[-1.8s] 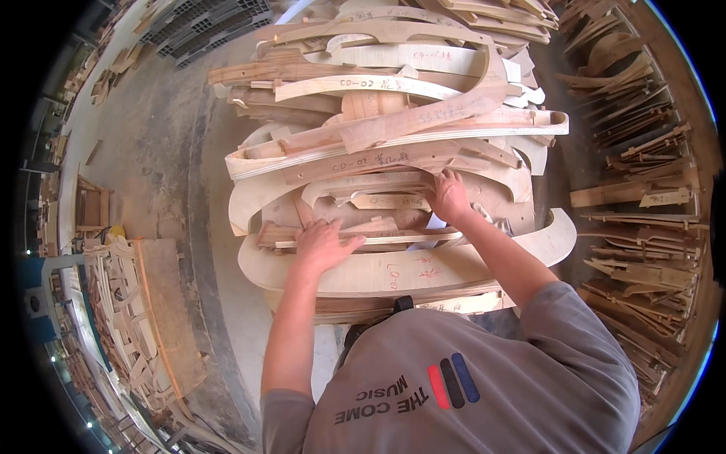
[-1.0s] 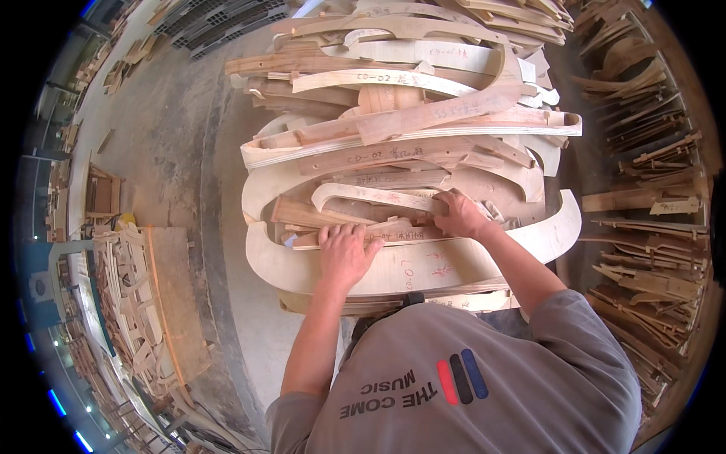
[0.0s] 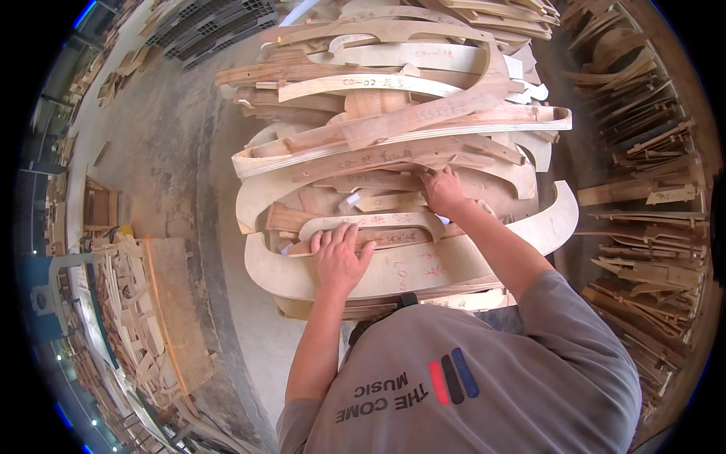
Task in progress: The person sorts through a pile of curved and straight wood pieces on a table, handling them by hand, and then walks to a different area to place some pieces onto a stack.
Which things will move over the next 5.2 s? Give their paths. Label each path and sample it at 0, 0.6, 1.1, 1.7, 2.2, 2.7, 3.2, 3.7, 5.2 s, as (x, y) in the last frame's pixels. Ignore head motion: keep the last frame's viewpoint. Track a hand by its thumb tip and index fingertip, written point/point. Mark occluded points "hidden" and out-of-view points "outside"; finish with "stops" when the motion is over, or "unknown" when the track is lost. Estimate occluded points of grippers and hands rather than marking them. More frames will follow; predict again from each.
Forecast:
short brown wooden template strip: (372, 182) (377, 202) (373, 224) (375, 237) (385, 238) (388, 241) (389, 241) (389, 239) (384, 226)
small pale curved wooden template: hidden hidden (395, 190) (384, 207) (391, 216) (394, 219) (395, 217) (395, 217) hidden
left hand: (371, 244)/(354, 225) (372, 245)/(355, 229) (366, 246)/(347, 233) (381, 252)/(359, 225) (379, 226)/(367, 212) (379, 227)/(372, 215) (378, 225)/(370, 214) stops
right hand: (426, 196)/(424, 175) (425, 218)/(426, 209) (422, 249)/(420, 230) (423, 209)/(429, 193) (425, 226)/(429, 216) (450, 208)/(452, 196) (445, 201)/(444, 191) (443, 206)/(443, 199) (451, 187)/(449, 190)

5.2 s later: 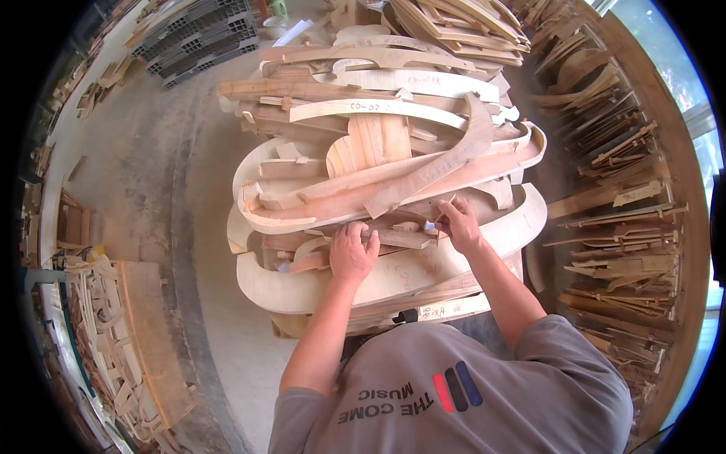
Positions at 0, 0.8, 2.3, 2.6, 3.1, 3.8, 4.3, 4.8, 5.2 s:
long brown wooden template with flared end: hidden (421, 219) (259, 442) outside outside outside outside (131, 451) (123, 440)
left hand: (374, 233)/(364, 229) (341, 232)/(334, 225) outside outside outside outside outside outside (131, 445)/(131, 446)
right hand: (441, 201)/(439, 205) (491, 221)/(487, 217) (295, 382)/(294, 373) (305, 371)/(309, 370) (249, 389)/(250, 385) (204, 430)/(203, 426) (169, 430)/(170, 427) (161, 429)/(162, 427) (155, 437)/(158, 436)

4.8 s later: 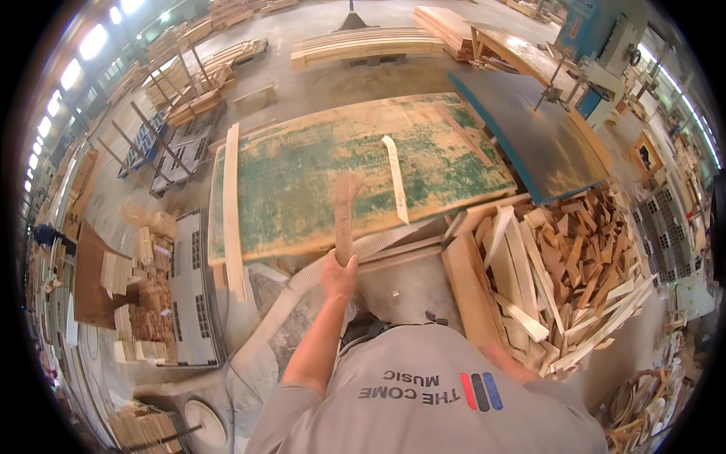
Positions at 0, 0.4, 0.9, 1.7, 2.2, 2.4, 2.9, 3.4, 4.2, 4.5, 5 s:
long brown wooden template with flared end: (344, 220) (336, 175) (335, 175) (322, 180) (318, 180) (310, 182) (296, 183) stops
pale narrow wooden template with hooked tip: (397, 178) (397, 178) (397, 178) (382, 178) (389, 177) (383, 186) (383, 207) (382, 202) (372, 196) (363, 193) (363, 188)
left hand: (355, 258)/(339, 252) (343, 210)/(329, 203) (337, 214)/(324, 201) (308, 233)/(299, 216) (298, 232)/(290, 216) (287, 233)/(279, 217) (275, 231)/(267, 217) (277, 234)/(268, 220) (277, 235)/(261, 223) (272, 278)/(261, 277) (308, 311)/(302, 313)
right hand: (476, 348)/(474, 347) (451, 333)/(449, 336) (423, 245)/(428, 243) (385, 232)/(386, 235) (400, 228)/(398, 229) (413, 236)/(409, 235) (437, 228)/(437, 231) (433, 212)/(441, 213) (410, 219)/(428, 209) (404, 221)/(417, 204) (401, 209)/(403, 192)

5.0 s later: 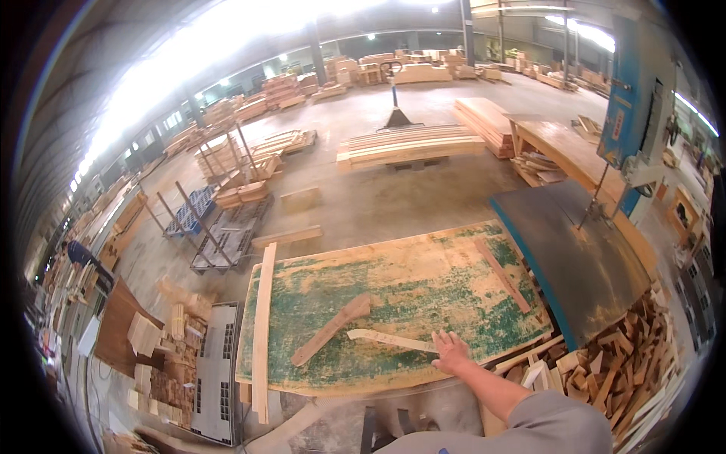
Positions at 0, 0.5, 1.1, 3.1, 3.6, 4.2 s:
pale narrow wooden template with hooked tip: (394, 339) (393, 326) (282, 319) (259, 223) (312, 183) (347, 146)
left hand: (330, 434)/(324, 434) outside outside (147, 179)/(145, 168) unknown
right hand: (432, 357)/(436, 339) (425, 355)/(430, 347) (282, 344)/(287, 345) (246, 242)/(251, 246) (296, 197)/(302, 201) (336, 157)/(343, 159)

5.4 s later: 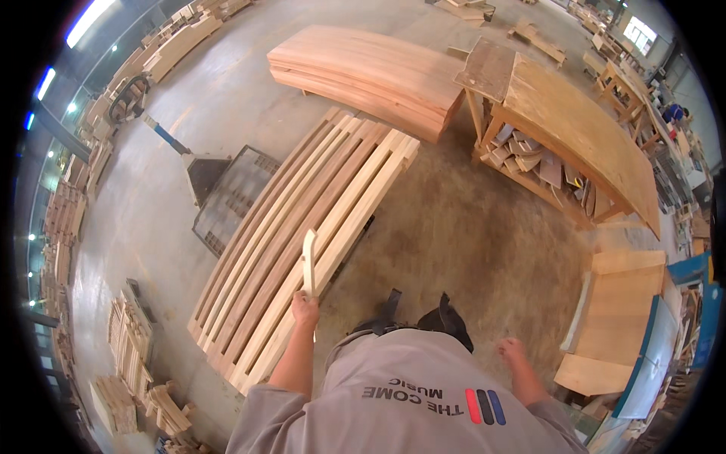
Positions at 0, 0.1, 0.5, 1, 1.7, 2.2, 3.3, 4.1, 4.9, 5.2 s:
pale narrow wooden template with hooked tip: (309, 278) (321, 264) (346, 240) (350, 173) (343, 145) (342, 153) stops
left hand: (315, 299)/(306, 294) (325, 282)/(315, 278) (353, 252)/(343, 251) (348, 182)/(344, 179) (338, 152)/(337, 149) (336, 158)/(335, 158) stops
right hand: (501, 342)/(499, 345) (506, 342)/(506, 345) (508, 219)/(512, 222) (471, 94)/(477, 77) (488, 97)/(490, 83) (493, 98)/(493, 83) (492, 97)/(494, 83) (491, 97)/(494, 83) (493, 98)/(497, 85) (497, 97)/(498, 85)

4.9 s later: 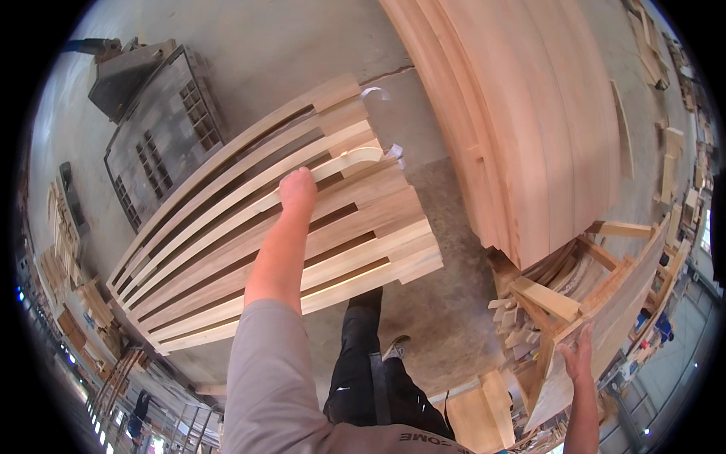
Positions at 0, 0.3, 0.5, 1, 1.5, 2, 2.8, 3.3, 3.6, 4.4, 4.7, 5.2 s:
pale narrow wooden template with hooked tip: (321, 173) (324, 170) (328, 169) (325, 169) (322, 169) (320, 170) (322, 170) (319, 171) (309, 186) (326, 399) (347, 422) (351, 421)
left hand: (307, 178)/(306, 180) (309, 176)/(308, 177) (309, 178)/(309, 178) (305, 181)/(303, 179) (303, 181)/(301, 180) (301, 179)/(300, 180) (302, 179)/(301, 180) (302, 181)/(300, 179) (307, 207)/(298, 202) (344, 404)/(334, 403) (363, 423)/(358, 421) (365, 421)/(365, 419)

